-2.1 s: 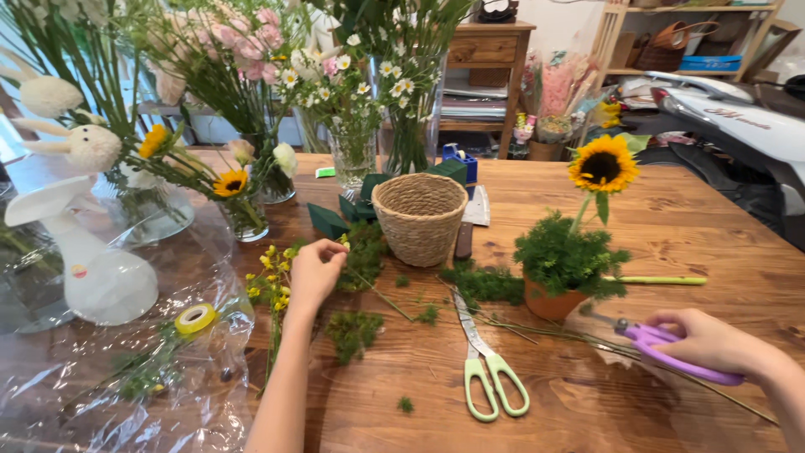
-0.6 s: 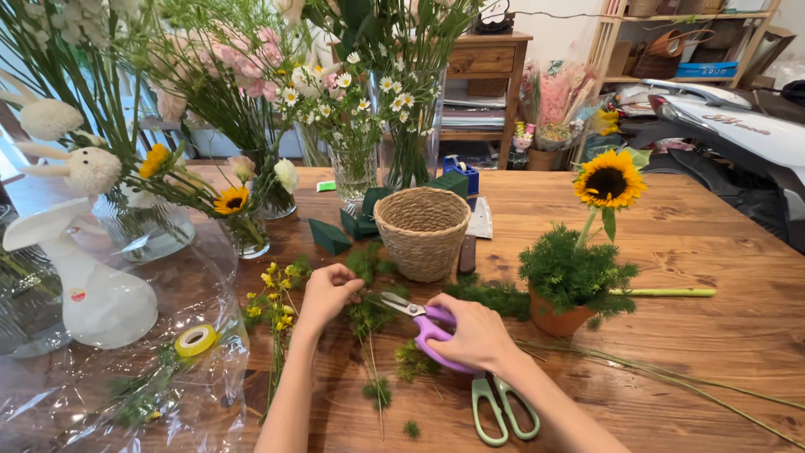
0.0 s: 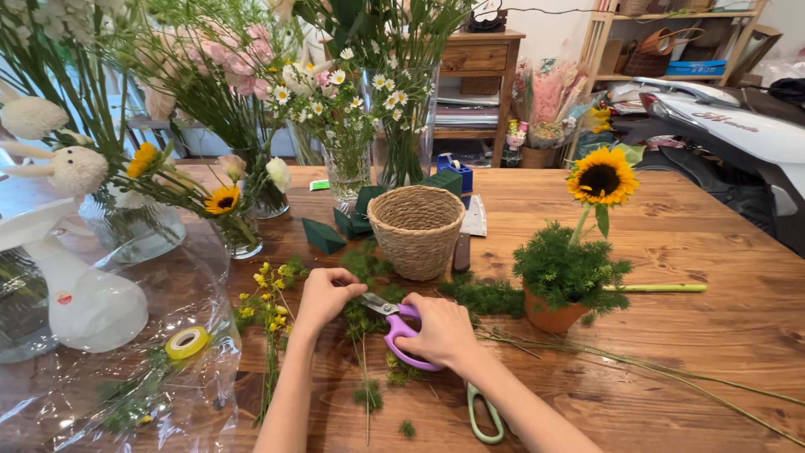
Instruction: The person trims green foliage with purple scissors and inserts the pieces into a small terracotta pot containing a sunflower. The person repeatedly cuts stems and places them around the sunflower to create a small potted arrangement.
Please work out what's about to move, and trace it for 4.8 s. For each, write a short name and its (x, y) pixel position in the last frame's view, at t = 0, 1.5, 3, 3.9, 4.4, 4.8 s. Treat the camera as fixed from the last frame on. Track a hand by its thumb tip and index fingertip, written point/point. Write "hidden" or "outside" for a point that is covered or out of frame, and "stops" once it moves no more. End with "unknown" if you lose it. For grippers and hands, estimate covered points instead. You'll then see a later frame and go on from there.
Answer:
purple-handled scissors: (404, 325) (451, 319) (457, 324) (467, 336) (483, 343) (483, 343)
small green foliage sprig: hidden (394, 269) (409, 278) (447, 262) (536, 306) (581, 311)
left hand: (364, 291)/(359, 286) (400, 282)/(395, 282) (402, 296)/(408, 289) (442, 271)/(441, 264) (535, 313)/(538, 306) (570, 312)/(571, 315)
right hand: (398, 343)/(404, 309) (444, 341)/(452, 305) (452, 340)/(454, 309) (462, 346)/(470, 318) (550, 337)/(557, 355) (558, 333)/(592, 312)

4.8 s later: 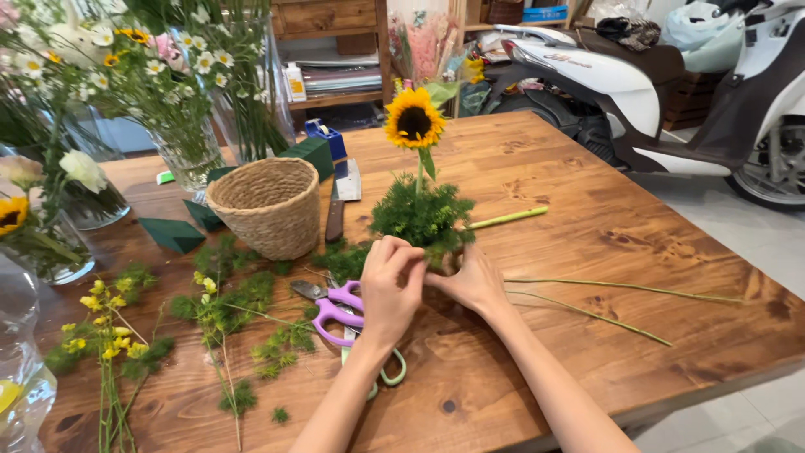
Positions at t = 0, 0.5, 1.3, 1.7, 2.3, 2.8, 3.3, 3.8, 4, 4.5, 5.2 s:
terracotta pot with sunflower and greenery: (423, 226) (424, 229) (425, 227) (426, 226) (427, 226) (425, 229) (411, 240) (414, 235) stops
left hand: (423, 256)/(423, 258) (424, 248)/(421, 250) (427, 253)/(422, 249) (426, 248)/(424, 250) (423, 258)/(419, 252) (386, 243)/(377, 232) (353, 235)/(352, 227) (346, 227)/(362, 224) (346, 227)/(364, 226) (347, 227)/(367, 227) (340, 223)/(356, 221)
right hand: (426, 277)/(456, 250) (419, 279)/(447, 271) (425, 266)/(453, 272) (428, 275)/(454, 277) (427, 264)/(457, 269) (446, 270)/(455, 241) (407, 279)/(435, 251) (430, 266)/(445, 249) (442, 261)/(446, 249) (433, 268)/(449, 264) (393, 272)/(434, 244)

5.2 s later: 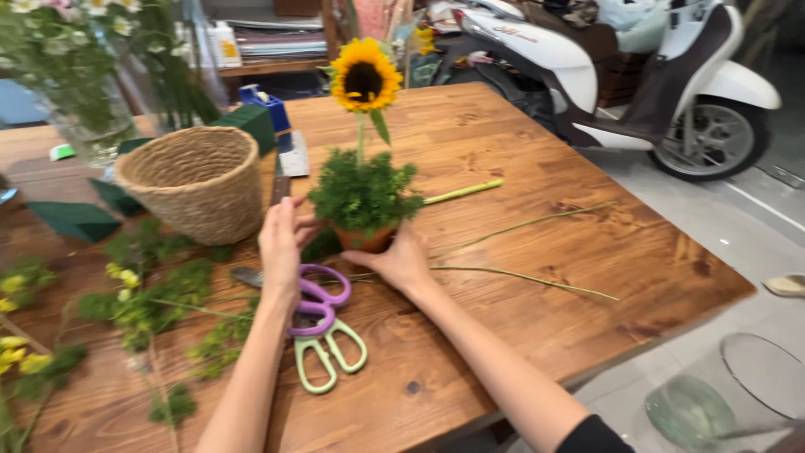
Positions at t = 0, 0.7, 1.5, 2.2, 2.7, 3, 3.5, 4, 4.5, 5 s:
purple-handled scissors: (304, 296) (304, 296) (304, 296) (304, 296) (304, 296) (304, 296) (304, 296) (304, 296) (280, 295) (274, 288)
terracotta pot with sunflower and greenery: (365, 208) (366, 211) (383, 206) (393, 209) (385, 219) (366, 216) (380, 213) (369, 211) stops
left hand: (284, 202)/(302, 199) (283, 197)/(302, 195) (301, 201)/(325, 191) (306, 207)/(331, 196) (283, 209)/(314, 199) (284, 211)/(309, 198) (304, 209)/(331, 202) (282, 201)/(290, 197) (162, 230)/(169, 222) (116, 269)/(127, 264)
right hand: (345, 253)/(388, 221) (346, 249)/(390, 211) (348, 232)/(380, 210) (368, 233)/(392, 208) (370, 251)/(389, 214) (374, 249)/(387, 201) (362, 264)/(373, 219) (367, 257)/(394, 250) (298, 301)/(288, 280) (292, 301)/(276, 261)

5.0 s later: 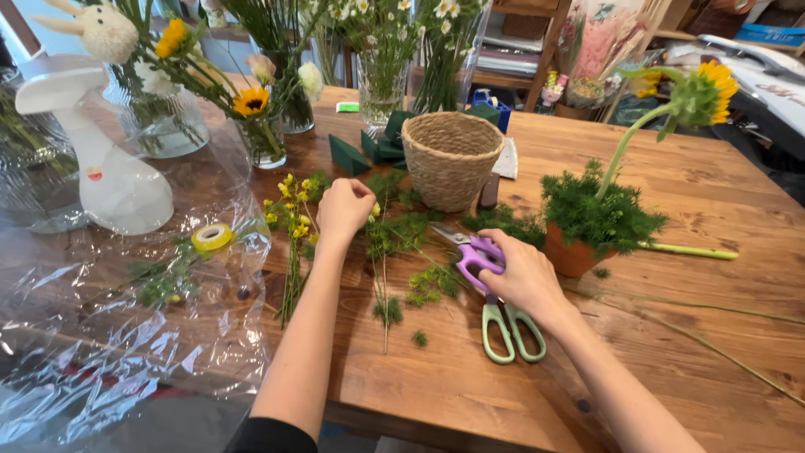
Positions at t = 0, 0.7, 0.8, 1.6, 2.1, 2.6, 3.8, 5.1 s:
purple-handled scissors: (475, 258) (453, 250) (450, 250) (433, 236) (437, 240) (451, 252) stops
small green foliage sprig: hidden hidden hidden (406, 187) (412, 179) (580, 247) (605, 252) (595, 238)
left hand: (369, 198)/(374, 197) (391, 203)/(389, 196) (392, 200)/(391, 194) (400, 196)/(398, 193) (411, 189)/(408, 185) (564, 250)/(576, 239) (595, 240)/(604, 242) (571, 238)/(583, 234)
right hand: (484, 276)/(480, 238) (458, 264)/(455, 232) (454, 263)/(453, 233) (429, 248)/(438, 222) (433, 250)/(444, 223) (516, 286)/(522, 275) (610, 270)/(609, 254) (596, 254)/(608, 242)

